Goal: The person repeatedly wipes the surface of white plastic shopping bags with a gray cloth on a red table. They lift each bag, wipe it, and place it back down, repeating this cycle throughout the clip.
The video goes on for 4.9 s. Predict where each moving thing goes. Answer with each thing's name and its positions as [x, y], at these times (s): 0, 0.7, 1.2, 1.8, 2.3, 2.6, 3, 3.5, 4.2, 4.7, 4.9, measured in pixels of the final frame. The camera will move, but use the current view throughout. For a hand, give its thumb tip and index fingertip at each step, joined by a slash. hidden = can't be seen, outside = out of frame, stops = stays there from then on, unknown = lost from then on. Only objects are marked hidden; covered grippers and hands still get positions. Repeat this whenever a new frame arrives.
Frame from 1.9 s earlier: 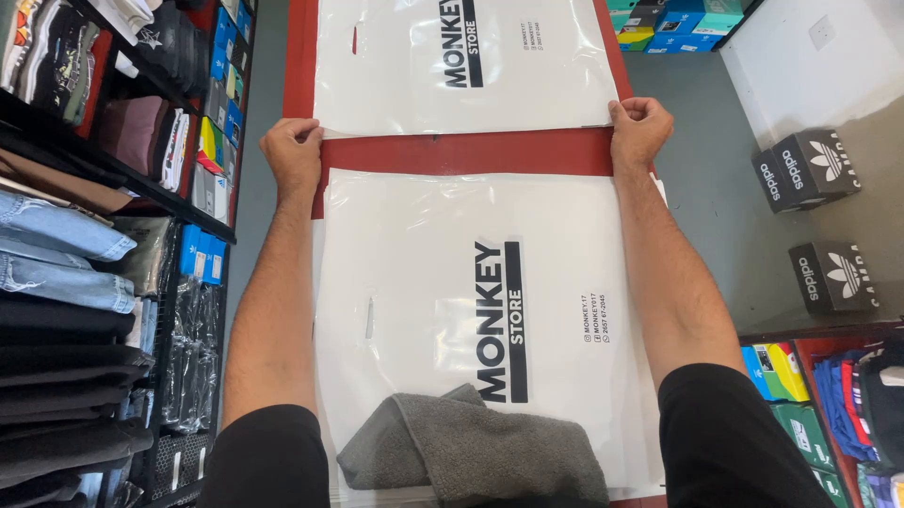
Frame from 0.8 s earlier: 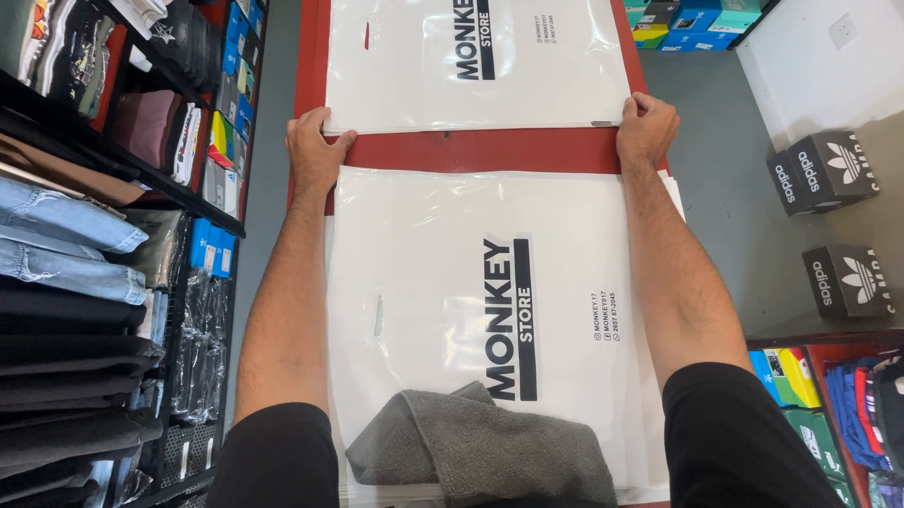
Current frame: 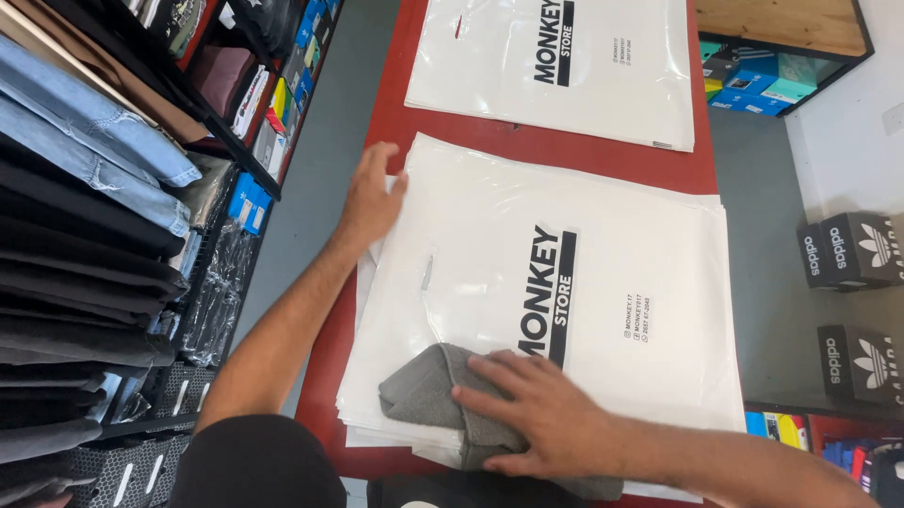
gray cloth: [473, 409] [636, 223] [455, 339] [813, 440] [477, 430] [505, 431] stops
white Monkey Store plastic bag: [544, 296] [544, 296] [544, 296] [544, 296] [544, 296] [550, 300] [554, 303] [562, 306] [567, 278] [555, 274] [551, 268]
left hand: [401, 171]/[396, 147] [425, 242]/[421, 203] [434, 251]/[428, 208] [420, 241]/[393, 216] [405, 254]/[397, 237] [400, 245]/[399, 240] [393, 238]/[396, 240] [400, 243]/[399, 246] [401, 286]/[379, 258] [387, 312]/[385, 291] [394, 288]/[396, 278]
right hand: [492, 450]/[457, 378] [666, 205]/[657, 193] [470, 377]/[437, 361] outside/[884, 448] outside/[490, 425] [692, 379]/[729, 366] [714, 379]/[737, 377] [789, 364]/[793, 374] [761, 348]/[776, 352] [701, 389]/[707, 368] [695, 390]/[706, 349]

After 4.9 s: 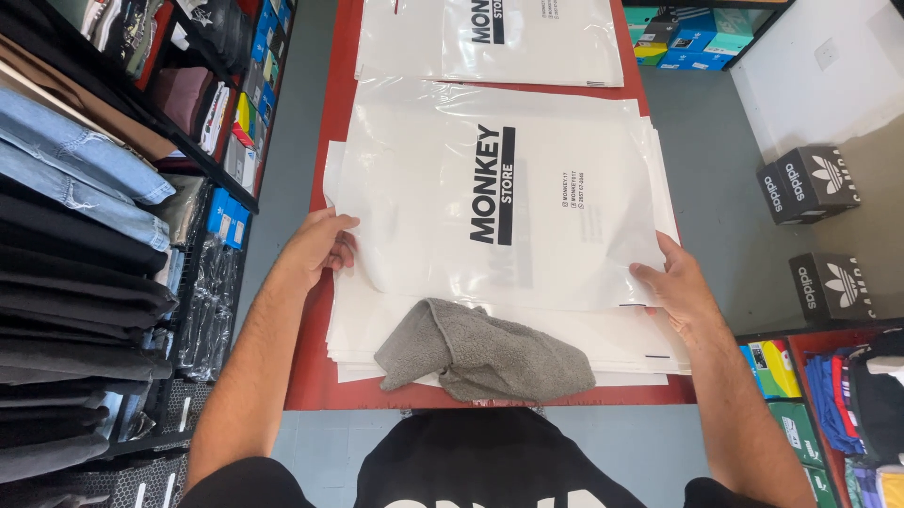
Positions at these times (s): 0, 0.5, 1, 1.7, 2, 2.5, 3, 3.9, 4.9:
white Monkey Store plastic bag: [494, 189] [496, 172] [519, 87] [501, 45] [497, 12] outside outside outside outside
left hand: [355, 224]/[358, 220] [363, 219]/[370, 189] [342, 71]/[349, 33] [373, 84]/[364, 67] [368, 53]/[356, 42] [367, 64]/[360, 56] [370, 59]/[362, 46] [369, 53]/[363, 44] [392, 72]/[363, 43]
right hand: [630, 268]/[637, 234] [640, 228]/[633, 190] [701, 111]/[703, 62] [629, 105]/[634, 88] [620, 71]/[626, 62] [619, 68]/[621, 68] [620, 61]/[625, 61] [615, 62]/[622, 61] [623, 58]/[627, 55]

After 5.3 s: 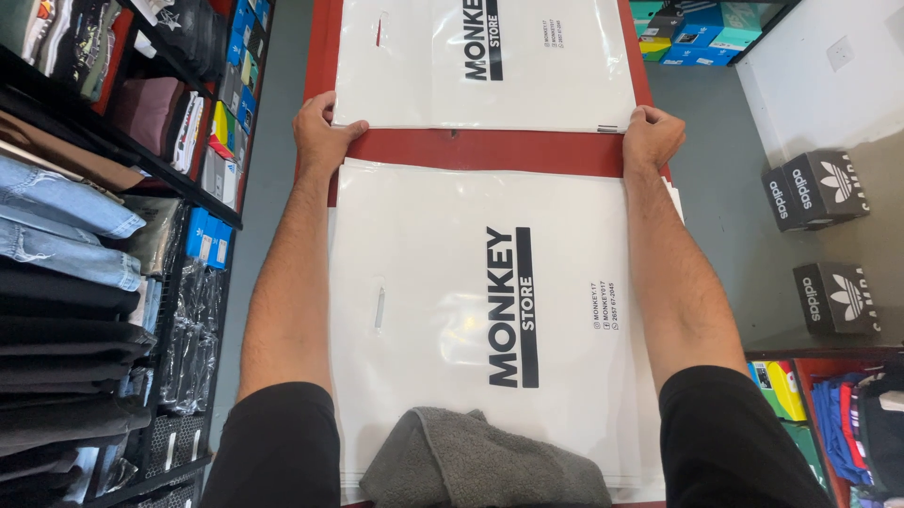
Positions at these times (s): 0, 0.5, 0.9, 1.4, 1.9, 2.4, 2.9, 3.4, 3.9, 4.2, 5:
gray cloth: [480, 460] [437, 452] [425, 264] [646, 197] [807, 405] [659, 419] [651, 384] [620, 387] [496, 470] [509, 476] [509, 476]
white Monkey Store plastic bag: [483, 47] [480, 90] stops
white Monkey Store plastic bag: [500, 308] [500, 308] [500, 308] [500, 308] [500, 308] [494, 313] [508, 284] [507, 283] [497, 289] [492, 298] [500, 268]
stack of white plastic bags: [500, 316] [500, 316] [500, 316] [500, 316] [500, 316] [492, 316] [503, 287] stops
left hand: [368, 129]/[336, 96] [369, 297]/[355, 260] [374, 330]/[365, 287] [373, 332]/[359, 287] [375, 331]/[361, 292] outside/[434, 451] [429, 455]/[446, 416] [431, 453]/[437, 414] [395, 421]/[400, 407] [393, 433]/[388, 438] [335, 378]/[310, 349]
right hand: [634, 111]/[636, 108] outside/[412, 463] [409, 280]/[392, 244] [643, 247]/[638, 212] [824, 422]/[828, 389] [640, 505]/[662, 476] [646, 458]/[655, 431] [646, 477]/[643, 457] outside [556, 494]/[554, 446] [722, 336]/[718, 334]

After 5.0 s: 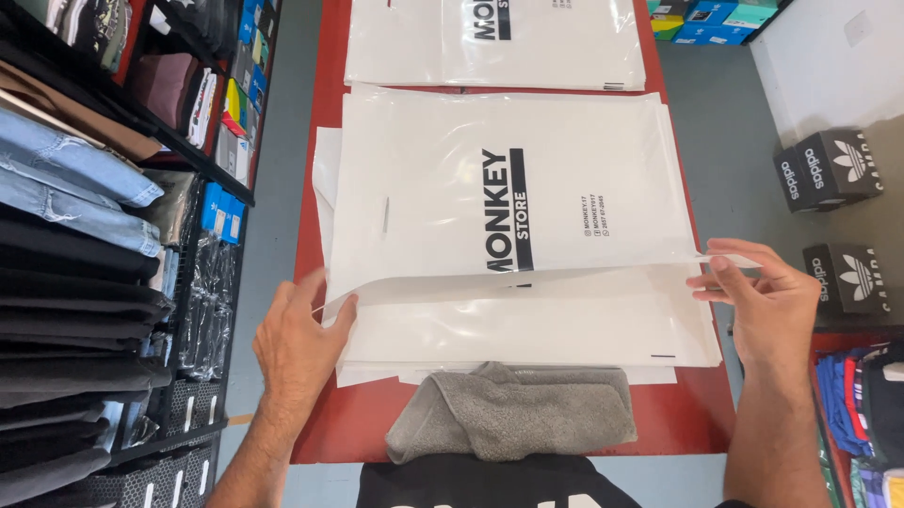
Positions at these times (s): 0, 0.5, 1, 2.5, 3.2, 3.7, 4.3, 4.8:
white Monkey Store plastic bag: [506, 205] [508, 214] [509, 211] [511, 57] [504, 39] [501, 32] outside [493, 2]
left hand: [351, 301]/[328, 275] [305, 283]/[310, 286] [353, 275]/[353, 264] [356, 142]/[348, 130] [366, 88]/[345, 96] [354, 97]/[344, 85] [360, 36]/[345, 30] [359, 58]/[349, 49]
right hand: [715, 257]/[710, 256] [704, 301]/[712, 280] [688, 289]/[688, 287] [661, 168]/[658, 168] [654, 109]/[672, 107] [659, 103]/[663, 101] [642, 51]/[651, 58] [637, 59]/[648, 64]

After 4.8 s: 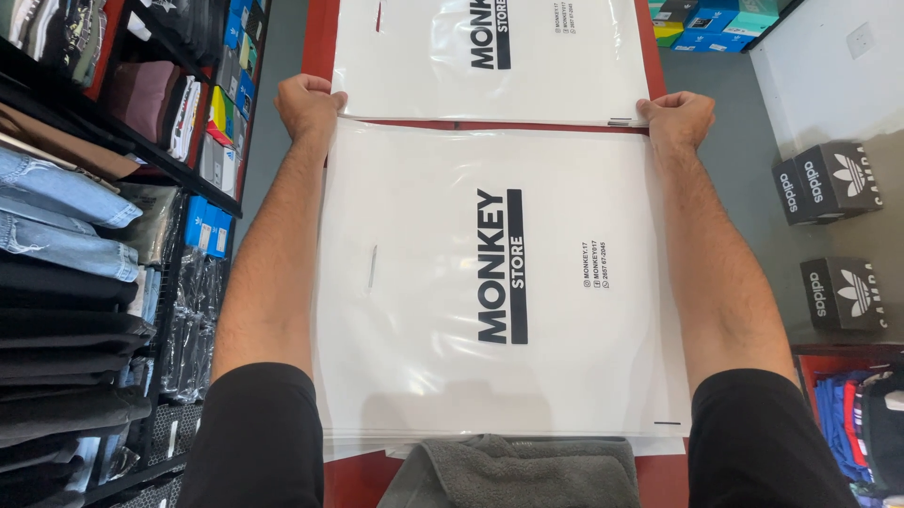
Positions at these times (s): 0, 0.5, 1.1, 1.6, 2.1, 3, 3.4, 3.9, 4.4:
gray cloth: [511, 474] [484, 483] [396, 307] [482, 233] [775, 311] [514, 460] [501, 473] stops
white Monkey Store plastic bag: [489, 40] [490, 283] stops
left hand: [343, 96]/[332, 87] [336, 278]/[322, 249] [355, 314]/[346, 271] [372, 318]/[347, 266] [377, 315]/[353, 260] [318, 294]/[310, 285] [346, 305]/[310, 276] [340, 302]/[304, 279] [333, 304]/[314, 289]
right hand: [643, 99]/[655, 105] outside [363, 311]/[334, 276] [486, 225]/[473, 190] [734, 357]/[716, 309] outside [548, 487]/[543, 441] [660, 376]/[703, 363] [676, 384]/[702, 382]

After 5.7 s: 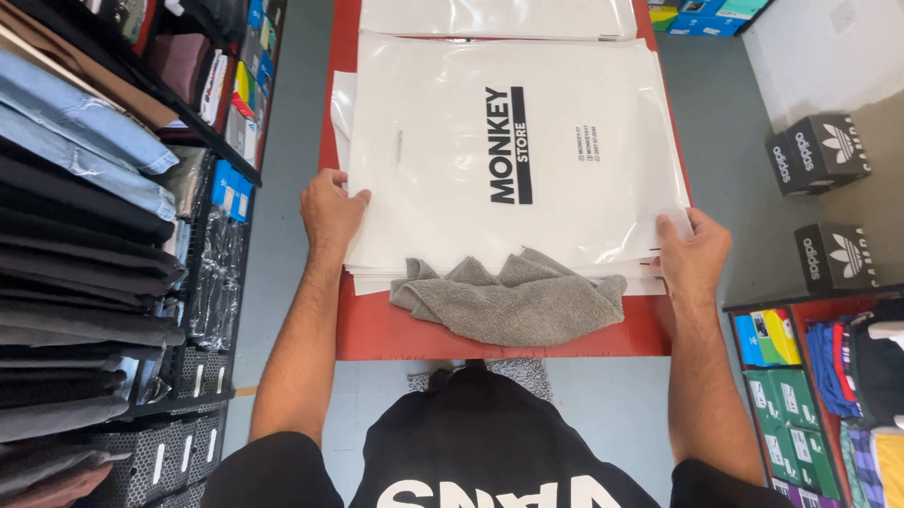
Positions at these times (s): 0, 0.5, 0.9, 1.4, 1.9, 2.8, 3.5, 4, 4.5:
gray cloth: [508, 301] [508, 301] [508, 301] [508, 301] [508, 301] [508, 301] [508, 301] [489, 305] [440, 152]
white Monkey Store plastic bag: [508, 148] [522, 139] [527, 128] [532, 117] outside outside outside outside outside
left hand: [370, 192]/[345, 179] [370, 202]/[346, 213] [371, 242]/[337, 255] [331, 132]/[340, 138] outside outside outside [395, 115]/[374, 85] [382, 144]/[376, 108]
right hand: [661, 219]/[662, 215] [703, 169]/[699, 158] [711, 131]/[718, 103] [747, 74]/[733, 56] outside outside/[641, 1] [627, 6]/[643, 2] [493, 300]/[450, 269] [414, 102]/[396, 49]

